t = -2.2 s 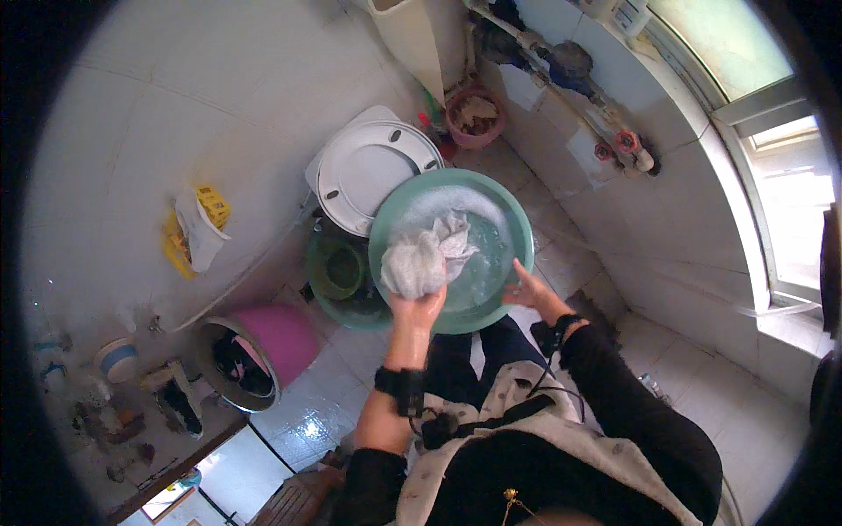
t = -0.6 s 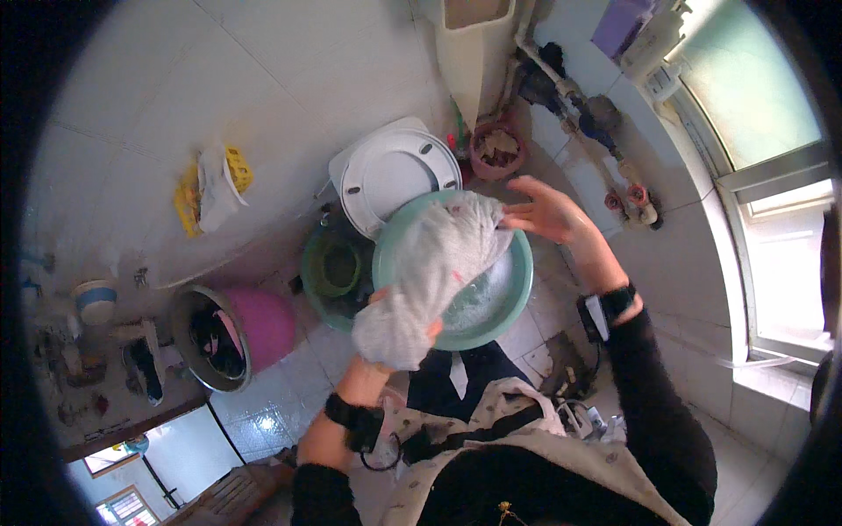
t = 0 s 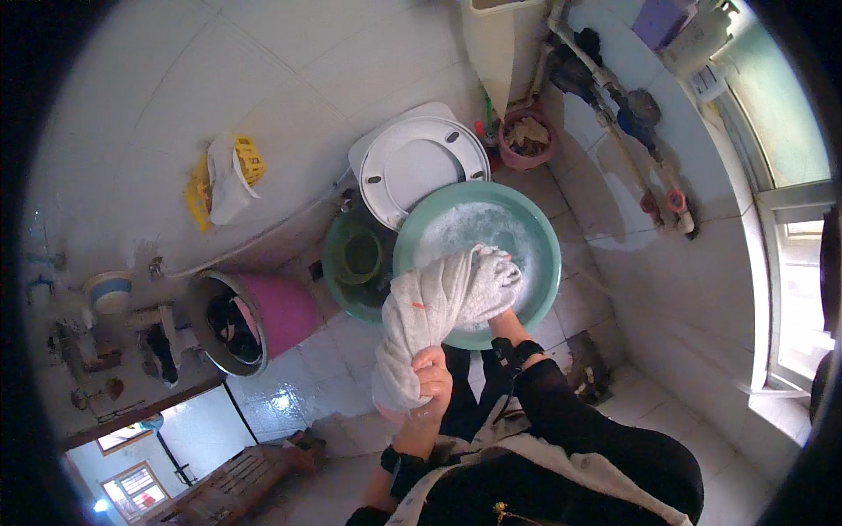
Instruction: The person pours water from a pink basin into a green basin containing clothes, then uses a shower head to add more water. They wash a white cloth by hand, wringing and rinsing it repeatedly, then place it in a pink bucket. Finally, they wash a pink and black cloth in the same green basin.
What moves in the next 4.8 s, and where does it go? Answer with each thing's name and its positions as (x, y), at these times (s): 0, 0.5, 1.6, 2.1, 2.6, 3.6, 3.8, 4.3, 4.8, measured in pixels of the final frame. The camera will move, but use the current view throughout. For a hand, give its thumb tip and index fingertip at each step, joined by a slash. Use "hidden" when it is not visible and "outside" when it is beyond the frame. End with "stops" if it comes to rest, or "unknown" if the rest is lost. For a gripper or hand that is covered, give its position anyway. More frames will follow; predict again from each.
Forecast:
white-grey cloth: (434, 305) (463, 316) (452, 323) (480, 292) (496, 303) (475, 362) (487, 369) (494, 299) (530, 316)
left hand: (400, 360)/(414, 366) (420, 349)/(448, 345) (408, 364)/(437, 369) (479, 349)/(457, 322) (487, 350)/(470, 333) (485, 326)/(508, 320) (482, 326)/(502, 316) (419, 278)/(411, 260) (505, 385)/(502, 354)
right hand: (514, 255)/(471, 254) (527, 226)/(486, 230) (516, 248)/(484, 255) (469, 239)/(485, 238) (494, 253)/(506, 243) (511, 439)/(513, 428) (528, 421)/(536, 403) (565, 258)/(557, 258) (483, 299)/(474, 292)

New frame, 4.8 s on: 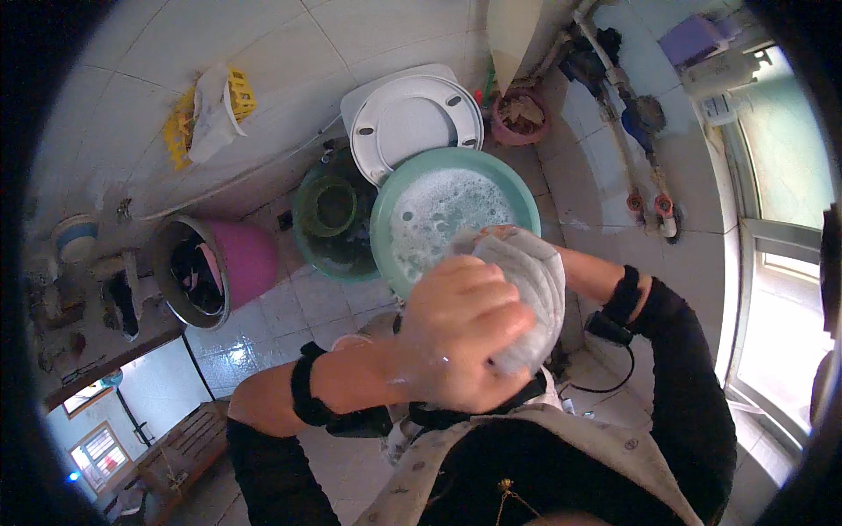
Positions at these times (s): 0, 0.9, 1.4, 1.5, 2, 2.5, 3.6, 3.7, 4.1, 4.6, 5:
white-grey cloth: (529, 289) (475, 264) (477, 287) (477, 276) (439, 223) (482, 254) (501, 257) (498, 264) (499, 300) (427, 335) (389, 384)
left hand: (513, 355)/(518, 323) (403, 280)/(412, 283) (408, 283)/(396, 288) (413, 280)/(395, 277) (403, 247)/(408, 222) (278, 229)/(307, 178) (553, 401)/(571, 379) (557, 393)/(572, 372) (463, 301)/(453, 282) (386, 362)/(386, 363) (369, 400)/(368, 405)
right hand: (474, 266)/(464, 258) (533, 183)/(500, 201) (495, 240)/(501, 224) (499, 230)/(510, 215) (436, 335)/(407, 307) (556, 372)/(587, 322) (462, 218)/(460, 213) (459, 231)/(460, 223) (473, 253)/(476, 241) (397, 299)/(401, 283) (345, 369)/(345, 360)

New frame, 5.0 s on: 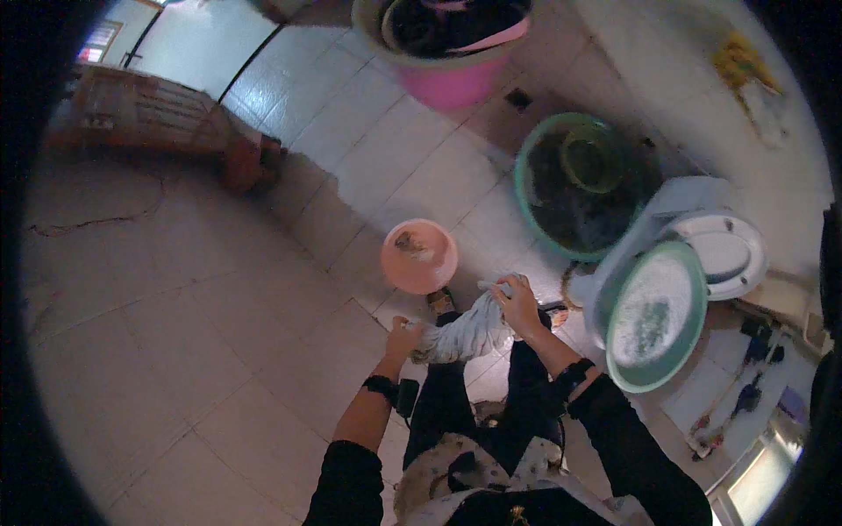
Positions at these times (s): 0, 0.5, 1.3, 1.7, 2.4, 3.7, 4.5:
white-grey cloth: (466, 334) (424, 261) stops
left hand: (423, 322)/(404, 319) (404, 299)/(401, 294) (609, 345)/(612, 343) (605, 333)/(608, 329) (591, 330)/(589, 331) (636, 272)/(640, 262) (669, 264)/(667, 263)
right hand: (492, 288)/(500, 280) (441, 289)/(439, 274) (604, 377)/(602, 363) (629, 350)/(631, 333) (611, 363)/(605, 350) (659, 356)/(665, 354) (685, 291)/(680, 281)

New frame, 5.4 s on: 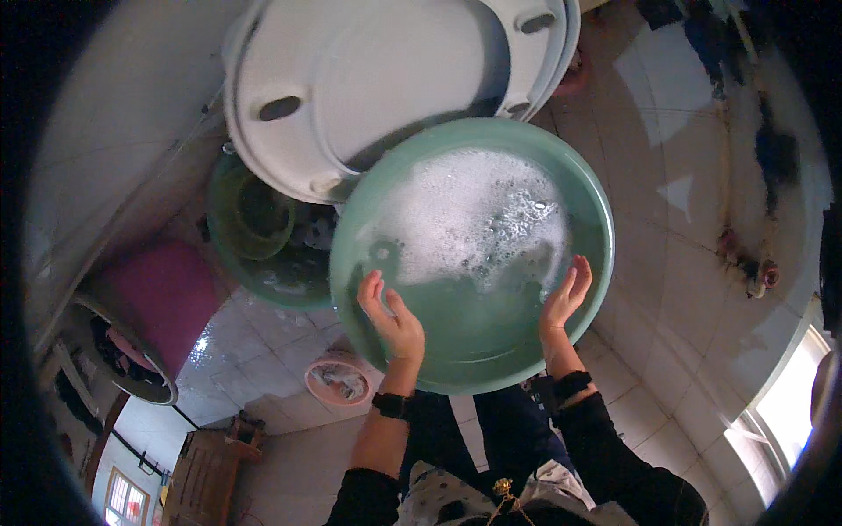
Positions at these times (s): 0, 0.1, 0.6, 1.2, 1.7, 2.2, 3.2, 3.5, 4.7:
left hand: (384, 289)/(369, 273) (396, 281)/(374, 267) (423, 210)/(396, 188) (237, 277)/(233, 256) (468, 299)/(472, 292) (461, 292)/(468, 279) (384, 257)/(364, 244) (398, 228)/(385, 208) (403, 236)/(401, 215)
right hand: (572, 267)/(579, 255) (571, 267)/(582, 256) (515, 190)/(526, 170) (265, 266)/(248, 225) (501, 306)/(491, 296) (484, 292)/(478, 282) (527, 177)/(529, 160) (472, 175)/(465, 160) (462, 221)/(452, 202)

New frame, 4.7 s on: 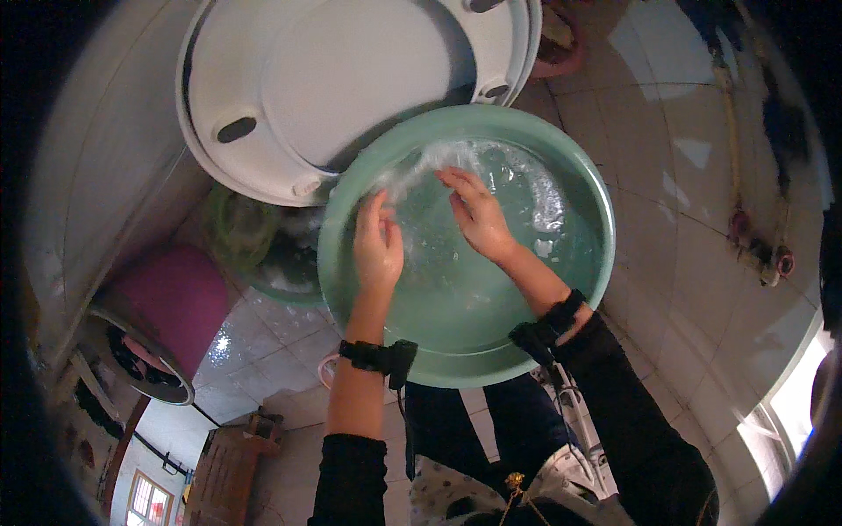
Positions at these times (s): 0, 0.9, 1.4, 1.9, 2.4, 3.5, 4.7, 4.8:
left hand: (394, 230)/(391, 210) (373, 273)/(356, 257) (393, 190)/(399, 172) (249, 263)/(255, 234) (371, 284)/(362, 267) (374, 238)/(374, 220) (161, 346)/(144, 344) (159, 347)/(145, 347)
right hand: (453, 212)/(441, 193) (571, 220)/(577, 204) (489, 151)/(476, 142) (252, 242)/(246, 216) (515, 249)/(513, 240) (404, 189)/(391, 191) (357, 232)/(350, 185) (364, 257)/(362, 213)

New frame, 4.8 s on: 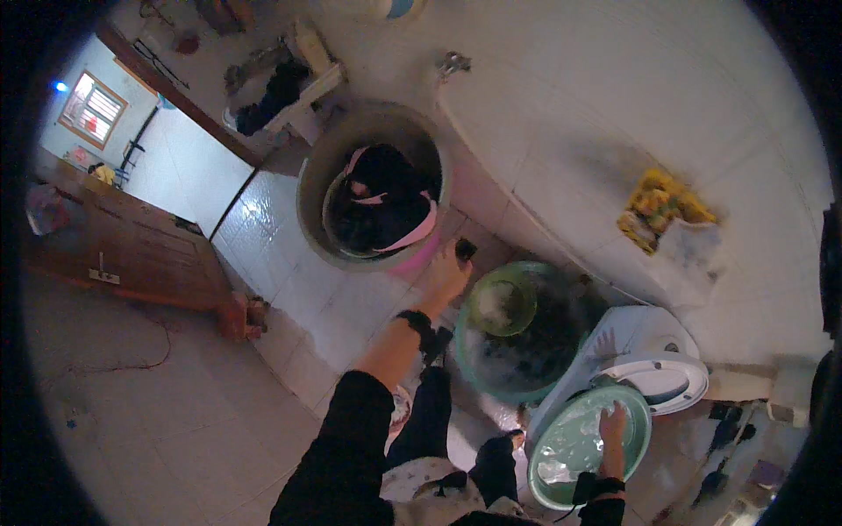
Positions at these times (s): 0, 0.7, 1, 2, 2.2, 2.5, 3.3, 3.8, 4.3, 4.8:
pink and black cloth with straps: (387, 197) (388, 180) (366, 167) (653, 525) (644, 505) (617, 469) (575, 440) (570, 440) (645, 474) (681, 507)
left hand: (467, 269)/(450, 242) (404, 222)/(394, 207) (347, 164)/(342, 160) (620, 480)/(624, 473) (630, 470)/(630, 467) (595, 450)/(622, 427) (536, 437)/(544, 428) (537, 435)/(545, 427) (629, 443)/(651, 433) (638, 471)/(657, 464)
right hand: (601, 410)/(614, 399) (577, 434)/(585, 426) (580, 443)/(587, 437) outside (615, 510)/(644, 499) (592, 482)/(616, 469) (562, 459)/(570, 455) (565, 463)/(566, 455) (623, 504)/(630, 490) outside/(677, 519)

